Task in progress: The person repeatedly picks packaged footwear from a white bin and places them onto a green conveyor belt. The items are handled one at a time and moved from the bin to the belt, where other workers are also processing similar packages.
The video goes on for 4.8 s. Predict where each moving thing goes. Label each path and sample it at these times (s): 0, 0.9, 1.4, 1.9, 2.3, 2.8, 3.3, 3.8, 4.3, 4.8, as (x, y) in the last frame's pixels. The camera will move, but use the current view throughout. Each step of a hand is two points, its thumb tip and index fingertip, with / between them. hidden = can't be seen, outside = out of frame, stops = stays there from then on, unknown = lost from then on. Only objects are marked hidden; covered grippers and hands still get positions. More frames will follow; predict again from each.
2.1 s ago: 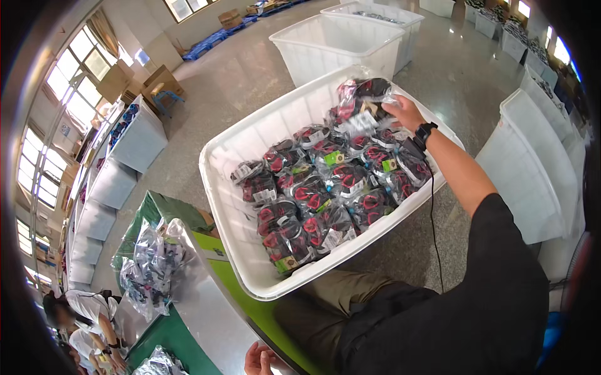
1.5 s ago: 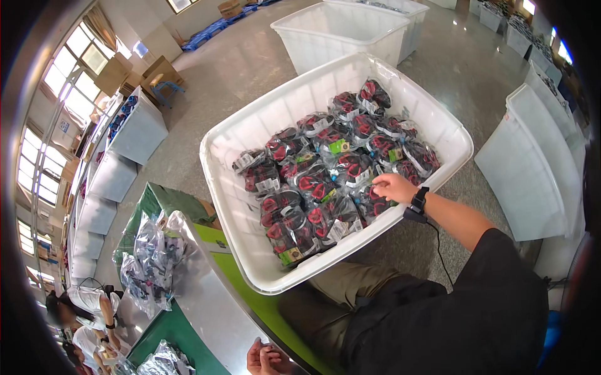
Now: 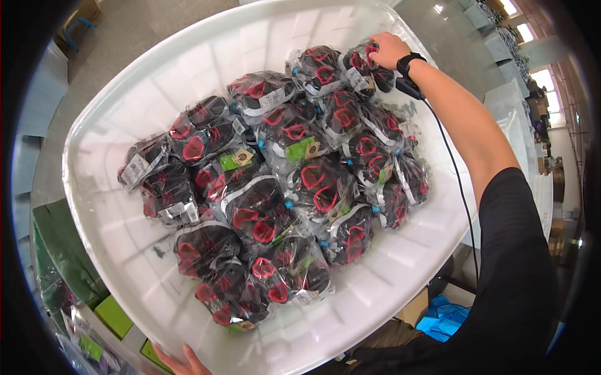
bagged black and red shoes: (366, 66) (372, 81) (362, 68) (358, 67) (352, 68) (355, 73) stops
bagged black and red shoes: (385, 125) (385, 125) (385, 125) (385, 125) (385, 125) (386, 126) (382, 124) (389, 132) (396, 140) (404, 150)
left hand: (187, 345)/(154, 341) (191, 349)/(157, 351) (193, 351)/(157, 354) (192, 351)/(156, 356) (191, 352)/(154, 357) (193, 354)/(154, 347) (189, 338)/(154, 332) outside outside outside
right hand: (374, 52)/(373, 39) (373, 63)/(380, 62) (357, 54)/(354, 37) (365, 61)/(384, 53) (357, 57)/(367, 51) (394, 142)/(392, 117) (377, 148)/(376, 125) (372, 332)/(363, 318) (349, 309)/(344, 301) (339, 327)/(334, 320)

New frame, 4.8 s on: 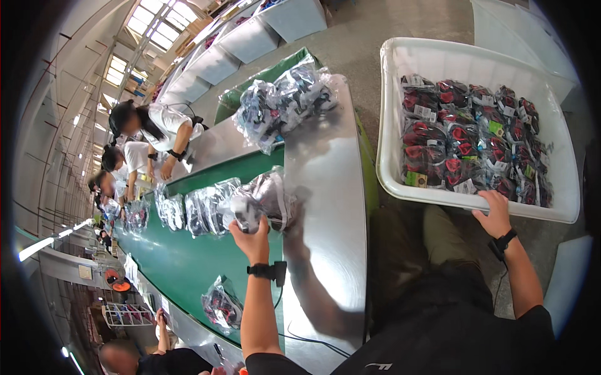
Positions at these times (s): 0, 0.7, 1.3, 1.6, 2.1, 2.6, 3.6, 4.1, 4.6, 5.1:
bagged black and red shoes: (263, 202) (326, 236) (469, 170) (526, 90) (527, 102) stops
bagged black and red shoes: (222, 305) (222, 305) (222, 305) (222, 305) (222, 305) (222, 305) (259, 275) (247, 272) (358, 255) (489, 166)
left hand: (264, 218)/(244, 216) (312, 266)/(301, 248) (349, 283)/(348, 268) (326, 285)/(322, 272) (276, 298)/(268, 290) (227, 319)/(223, 324) (234, 280)/(241, 281) (228, 275)/(235, 273) (322, 257)/(338, 248) (391, 273)/(391, 255)
right hand: (477, 212)/(481, 195) (339, 228)/(343, 205) (498, 162)/(493, 164) (534, 111)/(534, 122) (477, 201)/(478, 191) (477, 195)/(477, 188) (478, 196)/(477, 189) (477, 197)/(478, 190) (414, 247)/(398, 238) (528, 172)/(516, 160)

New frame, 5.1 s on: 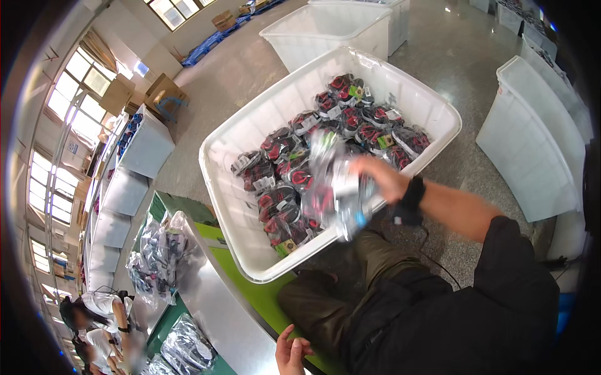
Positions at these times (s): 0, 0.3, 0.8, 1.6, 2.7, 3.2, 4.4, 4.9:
bagged black and red shoes: (336, 183) (364, 104) stops
bagged black and red shoes: (193, 344) (193, 344) (193, 344) (195, 339) (276, 337) (325, 253) (388, 120) (388, 120)
bagged black and red shoes: (184, 356) (184, 356) (184, 356) (184, 356) (184, 356) (184, 356) (201, 342) (211, 327)
left hand: (298, 340)/(293, 326) (281, 352)/(279, 342) (236, 363)/(229, 359) (201, 353)/(201, 359) (257, 361)/(265, 348) (289, 350)/(282, 332) (204, 355)/(196, 356) (204, 346)/(208, 349)
right hand: (355, 168)/(340, 167) (369, 137)/(379, 129) (324, 230)/(326, 222) (328, 227)/(333, 220) (305, 309)/(298, 300) (334, 227)/(317, 220) (320, 226)/(324, 225) (324, 220)/(328, 218)

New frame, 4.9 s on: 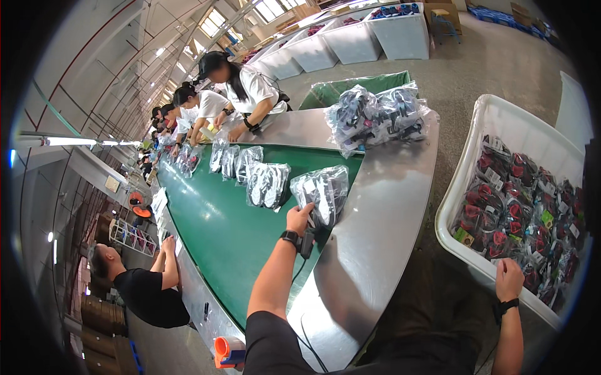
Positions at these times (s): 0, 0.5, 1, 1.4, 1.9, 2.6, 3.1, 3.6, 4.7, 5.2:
bagged black and red shoes: (321, 195) (334, 242) (368, 250) (432, 281) (570, 284) (563, 291) stops
bagged black and red shoes: (268, 185) (268, 185) (268, 185) (268, 185) (268, 185) (268, 185) (268, 185) hidden (348, 264) (412, 287)
left hand: (311, 205)/(305, 208) (298, 253)/(301, 243) (338, 262)/(339, 240) (415, 301)/(423, 265) (387, 290)/(394, 275) (373, 272)/(376, 263) (293, 215)/(285, 208) (296, 177)/(285, 172) (318, 260)/(312, 243) (386, 299)/(383, 259)
right hand: (503, 262)/(504, 264) (502, 261)/(503, 263) (487, 277)/(485, 270) (468, 294)/(473, 265) unknown

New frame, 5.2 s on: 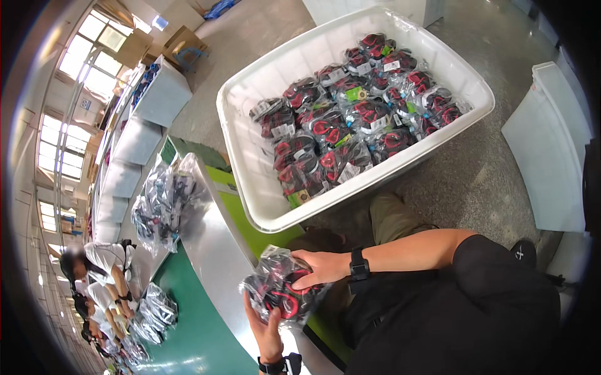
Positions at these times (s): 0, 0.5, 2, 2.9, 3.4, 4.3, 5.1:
bagged black and red shoes: (282, 286) (318, 106) hidden (346, 54) stops
bagged black and red shoes: (160, 305) (160, 305) (166, 297) (190, 298) (214, 310) (286, 267) (367, 75)
left hand: (278, 312)/(247, 291) (253, 329)/(251, 316) (182, 305)/(176, 312) (201, 313)/(185, 311) (215, 327)/(214, 316) (272, 296)/(252, 278) (264, 303)/(274, 294)
right hand: (294, 283)/(288, 261) (340, 86)/(334, 93) (344, 175)/(344, 173) (340, 174)/(342, 172) (331, 179)/(331, 177) (291, 251)/(279, 234) (354, 153)/(355, 155)

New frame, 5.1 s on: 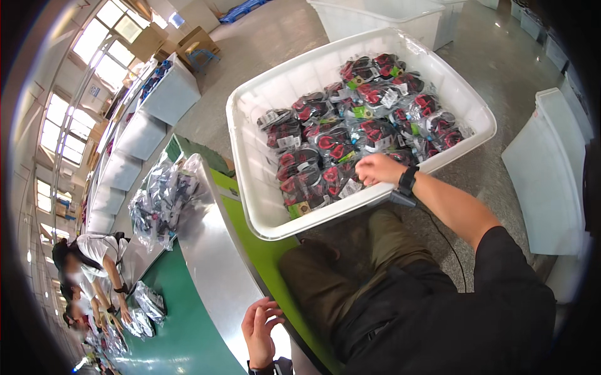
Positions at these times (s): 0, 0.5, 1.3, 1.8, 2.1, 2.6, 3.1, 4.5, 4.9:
left hand: (258, 307)/(268, 299) (247, 267)/(247, 258) (229, 270)/(227, 266) (228, 271)/(227, 268) (227, 270)/(226, 267) (223, 270)/(222, 266) (220, 275)/(216, 266) (238, 273)/(230, 268) (215, 281)/(216, 272)
right hand: (358, 169)/(358, 171) (356, 183)/(360, 180) (361, 171)/(366, 170) (361, 172)/(365, 171) (361, 171)/(366, 170) (320, 229)/(311, 217) (280, 342)/(265, 315) (291, 329)/(277, 318) (288, 333)/(274, 320)

